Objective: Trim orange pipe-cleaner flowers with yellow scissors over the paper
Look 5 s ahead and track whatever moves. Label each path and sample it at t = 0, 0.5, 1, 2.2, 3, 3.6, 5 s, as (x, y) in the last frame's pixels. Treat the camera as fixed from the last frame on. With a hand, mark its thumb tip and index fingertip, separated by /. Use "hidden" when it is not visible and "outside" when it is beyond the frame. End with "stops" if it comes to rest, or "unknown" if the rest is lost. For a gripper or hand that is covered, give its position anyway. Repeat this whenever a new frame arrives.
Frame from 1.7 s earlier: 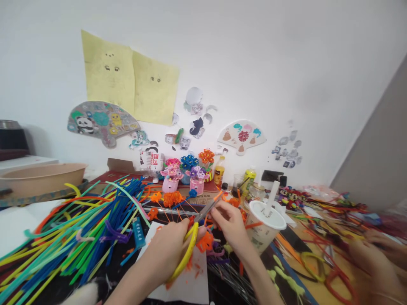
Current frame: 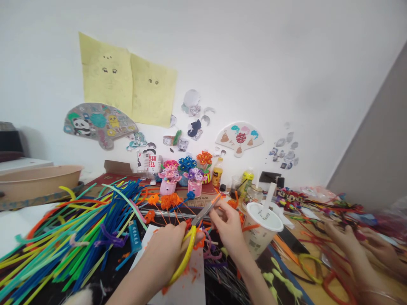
yellow-handled scissors: (192, 231) (192, 231) (191, 232) (190, 229) (190, 228) (179, 220) (193, 209)
orange pipe-cleaner flower: (200, 240) (201, 240) (201, 242) (197, 244) (197, 245) (197, 240) (203, 257)
left hand: (195, 232)/(185, 242) (200, 231)/(187, 240) (198, 230)/(184, 247) (196, 229)/(186, 243) (196, 225)/(183, 238) (185, 220)/(173, 230) (206, 210)/(196, 209)
right hand: (209, 208)/(210, 216) (209, 209)/(210, 216) (209, 210)/(209, 217) (205, 212)/(205, 218) (205, 215)/(203, 220) (208, 207)/(209, 214) (203, 220)/(206, 229)

